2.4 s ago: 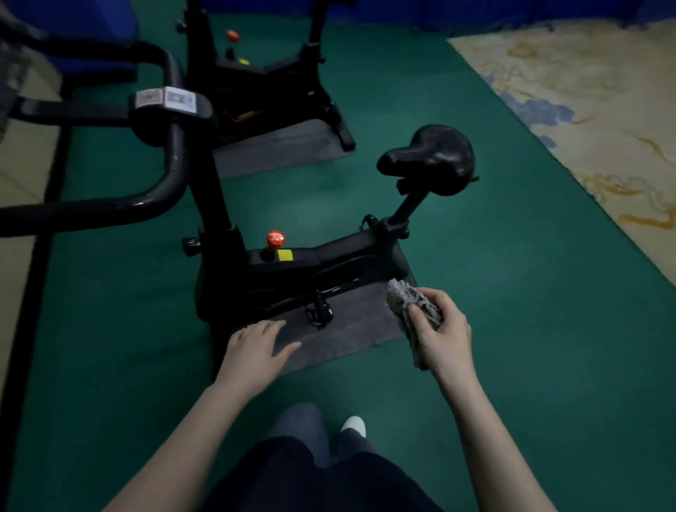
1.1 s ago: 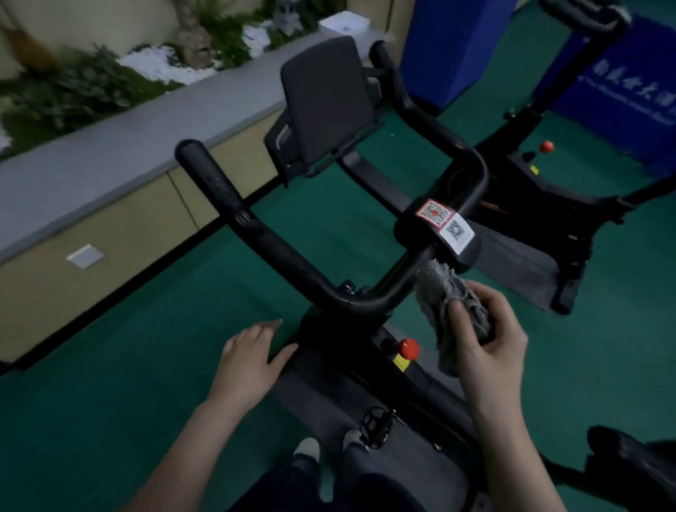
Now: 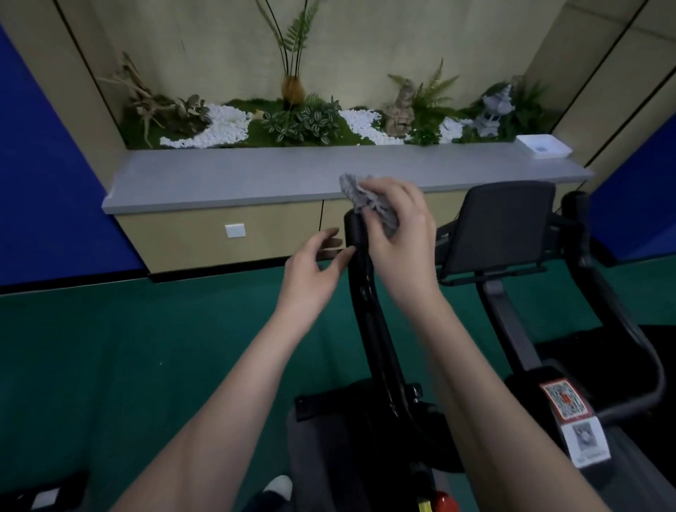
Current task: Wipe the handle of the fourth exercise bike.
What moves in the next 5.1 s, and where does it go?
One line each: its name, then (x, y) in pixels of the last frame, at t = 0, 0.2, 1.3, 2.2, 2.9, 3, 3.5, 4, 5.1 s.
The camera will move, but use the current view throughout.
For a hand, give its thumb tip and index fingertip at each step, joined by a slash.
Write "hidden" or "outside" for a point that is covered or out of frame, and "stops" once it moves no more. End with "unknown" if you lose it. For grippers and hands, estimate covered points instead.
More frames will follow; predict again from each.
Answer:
gray cleaning cloth: (370, 201) (341, 203) (386, 270) (351, 254) (339, 271) (332, 257) (338, 295) (342, 256) (372, 252)
left hand: (350, 249)/(341, 232) (354, 255)/(352, 234) (353, 261)/(350, 234) (360, 301)/(355, 283) (369, 308)/(357, 293) (370, 308)/(360, 293) (370, 306)/(360, 294) stops
right hand: (373, 212)/(364, 185) (348, 204)/(330, 195) (380, 267)/(381, 261) (366, 262)/(347, 250) (335, 263)/(324, 267) (330, 249)/(318, 253) (336, 283)/(327, 290) (365, 261)/(339, 244) (379, 235)/(360, 228)

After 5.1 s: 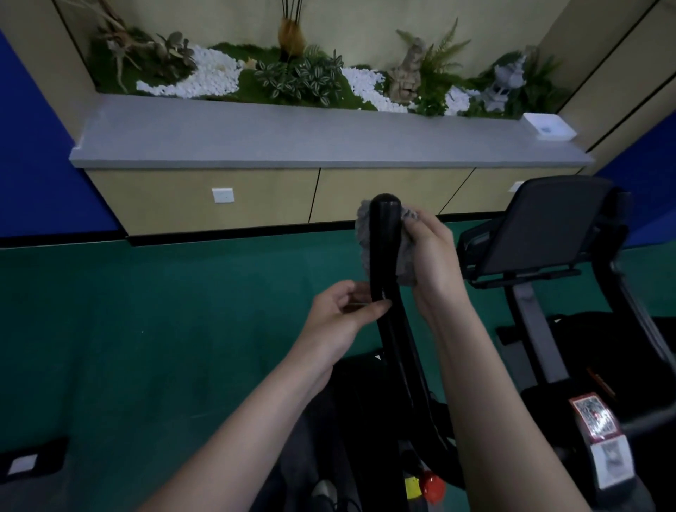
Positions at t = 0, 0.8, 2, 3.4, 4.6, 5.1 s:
gray cleaning cloth: (397, 243) (414, 290) (417, 298) (420, 369) (428, 401) (409, 384)
left hand: (388, 303)/(383, 293) (380, 309)/(382, 293) (359, 271)/(363, 247) (404, 273)/(396, 276) stops
right hand: (407, 224)/(384, 214) (404, 297)/(409, 280) (411, 293)/(404, 278) (416, 377)/(411, 364) (409, 403)/(434, 404) (381, 382)/(407, 384)

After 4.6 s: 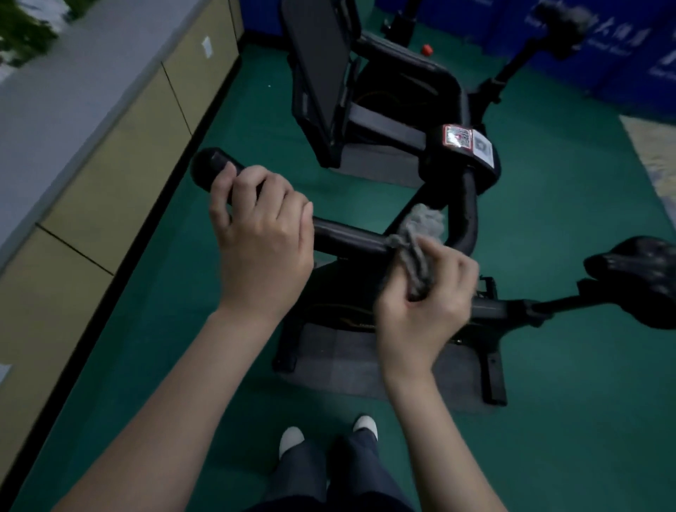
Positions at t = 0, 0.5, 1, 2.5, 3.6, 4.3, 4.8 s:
gray cleaning cloth: (416, 245) (396, 253) (361, 244) (344, 291) (417, 308) (488, 249) (432, 239)
left hand: (295, 196)/(287, 205) (300, 198)/(288, 204) (282, 210)/(292, 197) (278, 215)/(289, 199) (379, 246)/(361, 224) stops
right hand: (410, 262)/(420, 242) (381, 278)/(395, 255) (351, 270)/(366, 240) (346, 268)/(348, 258) (425, 285)/(426, 283) (479, 254)/(487, 241) (440, 235)/(429, 227)

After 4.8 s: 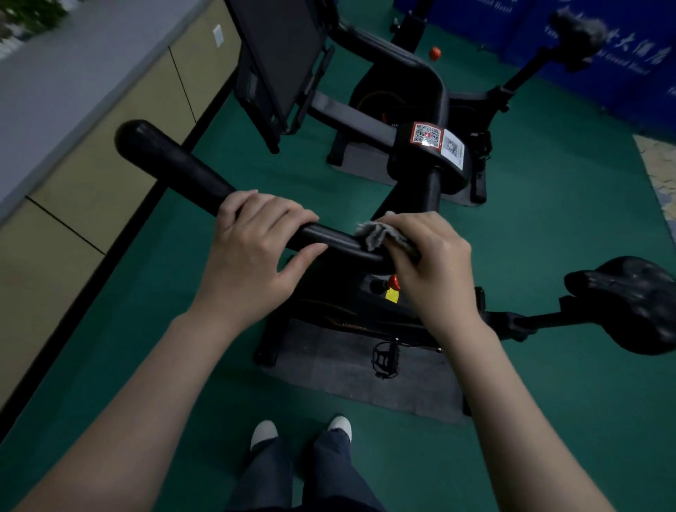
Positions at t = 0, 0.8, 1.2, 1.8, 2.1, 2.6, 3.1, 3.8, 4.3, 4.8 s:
gray cleaning cloth: (382, 236) (388, 230) (391, 228) (439, 234) (450, 207) (459, 190) (460, 210) (394, 196) (400, 194) (400, 211)
left hand: (323, 236)/(308, 215) (322, 234)/(307, 215) (335, 239)/(312, 218) (378, 248)/(353, 232) (379, 247)/(353, 233) (378, 244)/(352, 233) (378, 246)/(354, 235) (383, 247)/(356, 231) stops
right hand: (390, 233)/(380, 224) (373, 227)/(384, 234) (393, 227)/(382, 225) (442, 249)/(452, 219) (452, 212)/(458, 201) (448, 197)/(463, 190) (456, 215)/(467, 199) (406, 180)/(372, 171) (400, 188)/(381, 185) (401, 198)/(384, 203)

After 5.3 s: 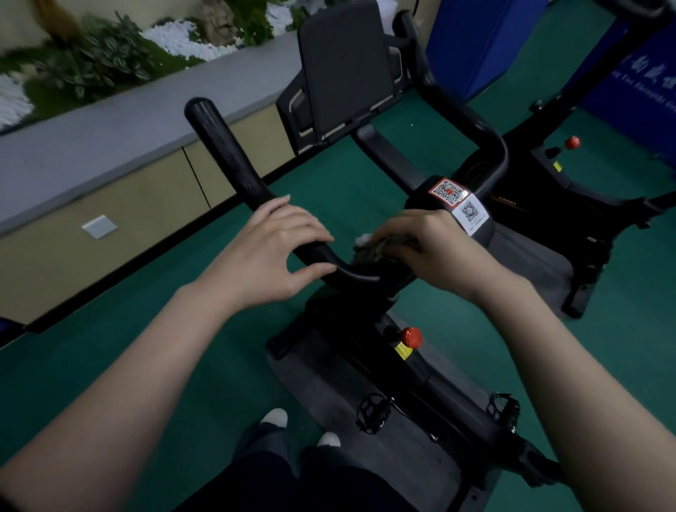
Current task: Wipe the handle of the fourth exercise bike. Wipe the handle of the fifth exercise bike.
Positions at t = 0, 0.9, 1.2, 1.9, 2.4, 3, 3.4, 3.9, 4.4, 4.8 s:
gray cleaning cloth: (378, 248) (184, 294) outside outside hidden hidden hidden hidden hidden hidden
left hand: (341, 266)/(335, 238) (141, 398)/(128, 364) outside outside unknown
right hand: (389, 245)/(373, 238) (193, 282)/(175, 270) outside outside unknown

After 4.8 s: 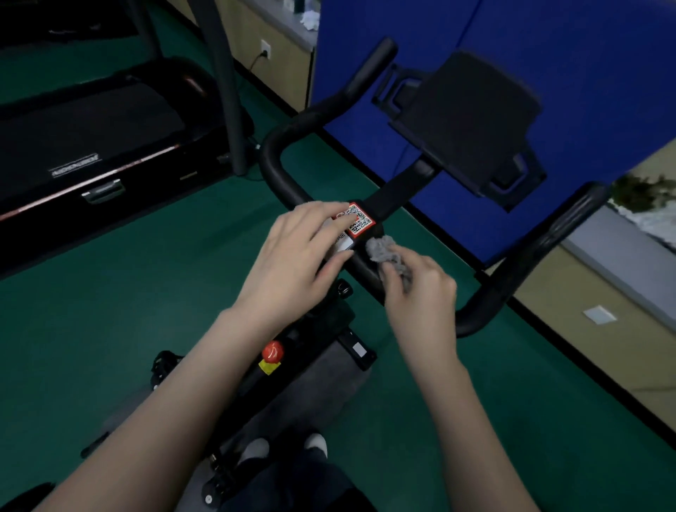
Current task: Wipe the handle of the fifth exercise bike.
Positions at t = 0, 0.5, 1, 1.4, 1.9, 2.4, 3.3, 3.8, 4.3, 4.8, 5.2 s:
gray cleaning cloth: (389, 260) (372, 268) (361, 270) (374, 284) (337, 311) (333, 299) (369, 331) (381, 340) (463, 330) (410, 267) (421, 288)
left hand: (345, 250)/(348, 215) (335, 243)/(354, 222) (328, 235)/(354, 222) (329, 238)/(354, 222) (329, 240)/(353, 223) (329, 241)/(355, 222) (357, 259)/(373, 246) (384, 295)/(382, 267) (381, 292)/(382, 267) (380, 291)/(379, 266) (391, 293)/(381, 269)
right hand: (386, 262)/(389, 242) (362, 283)/(371, 255) (352, 289)/(360, 263) (364, 303)/(378, 277) (333, 315)/(358, 302) (341, 279)/(348, 270) (368, 314)/(381, 310) (392, 325)/(395, 326) (449, 328)/(470, 319) (408, 271)/(407, 254) (434, 310)/(425, 281)

